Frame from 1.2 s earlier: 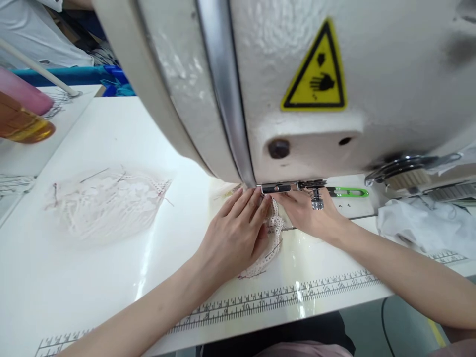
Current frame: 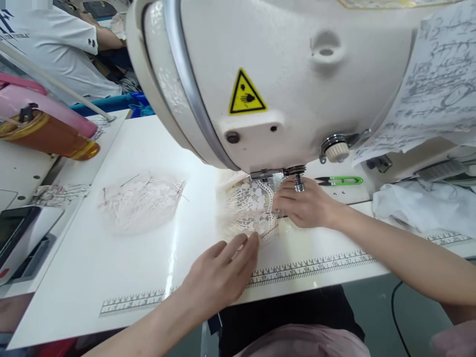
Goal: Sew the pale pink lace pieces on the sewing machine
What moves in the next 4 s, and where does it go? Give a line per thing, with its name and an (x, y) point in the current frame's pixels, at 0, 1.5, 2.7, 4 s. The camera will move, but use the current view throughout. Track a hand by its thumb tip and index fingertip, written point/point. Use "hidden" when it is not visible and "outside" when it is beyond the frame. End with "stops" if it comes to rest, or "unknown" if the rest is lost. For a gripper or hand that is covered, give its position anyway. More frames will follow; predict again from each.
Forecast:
pale pink lace piece: (250, 208) (250, 200) (253, 201) (265, 201)
left hand: (248, 253)/(258, 246) (263, 223)/(268, 209) (245, 213)/(254, 206) (259, 211)/(266, 192)
right hand: (289, 202)/(279, 210) (280, 200)/(272, 208) (270, 205)/(265, 213) (276, 193)/(267, 193)

